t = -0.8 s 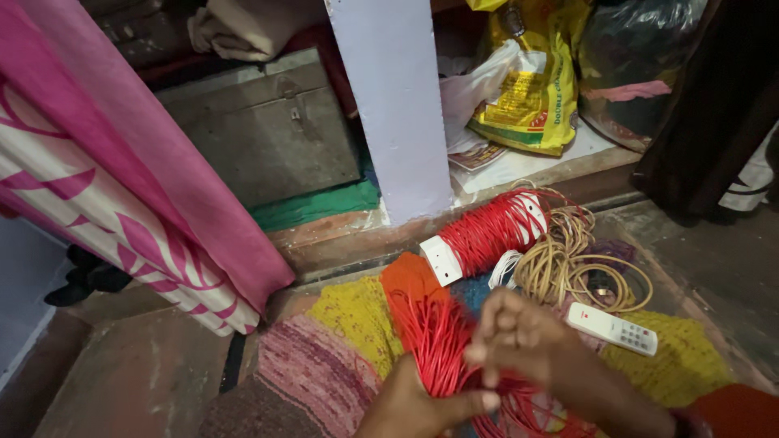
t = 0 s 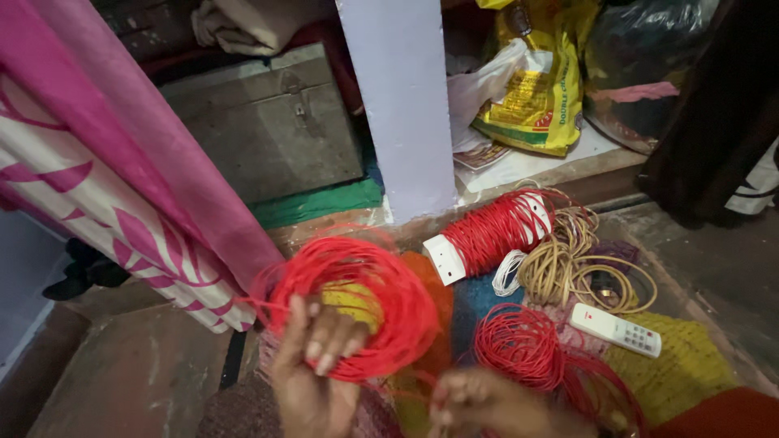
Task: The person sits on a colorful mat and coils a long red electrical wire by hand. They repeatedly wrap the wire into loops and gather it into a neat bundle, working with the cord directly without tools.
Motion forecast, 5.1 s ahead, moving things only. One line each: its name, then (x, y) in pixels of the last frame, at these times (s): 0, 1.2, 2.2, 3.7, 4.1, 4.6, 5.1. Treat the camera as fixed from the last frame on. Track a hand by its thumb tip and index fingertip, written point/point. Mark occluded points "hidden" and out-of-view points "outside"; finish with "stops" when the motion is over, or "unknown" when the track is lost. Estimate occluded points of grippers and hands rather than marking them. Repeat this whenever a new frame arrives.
coiled red electrical wire: (353, 310) (369, 320) (387, 360) (380, 320) (290, 318) (275, 330) (333, 334)
left hand: (287, 303)/(309, 316) (333, 309)/(357, 320) (391, 380)/(392, 378) (329, 302)/(352, 306) (203, 322)/(242, 327) (206, 329)/(247, 333) (340, 332)/(337, 335)
right hand: (446, 417)/(442, 416) (444, 425)/(447, 437) (547, 278)/(550, 293) (453, 392)/(455, 393) (495, 353)/(497, 367) (546, 288)/(563, 296) (546, 280)/(544, 299)

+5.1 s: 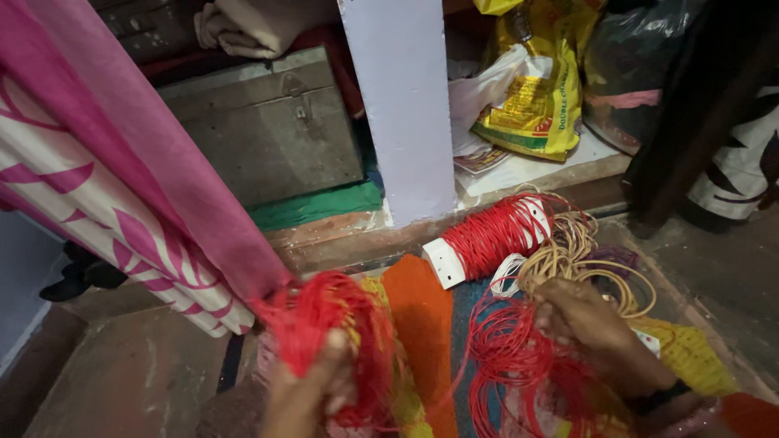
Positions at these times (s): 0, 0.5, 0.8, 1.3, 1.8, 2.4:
coiled red electrical wire: (329, 341) (405, 345) (427, 361) (472, 372) (443, 379) (364, 328)
left hand: (336, 339)/(333, 342) (427, 355)/(422, 357) (445, 394)/(448, 364) (498, 405)/(492, 400) (425, 340)/(456, 358) (340, 318)/(352, 319)
right hand: (542, 286)/(540, 305) (534, 296)/(519, 293) (534, 284)/(521, 287) (493, 292)/(483, 299) (453, 365)/(452, 355) (466, 398)/(471, 384)

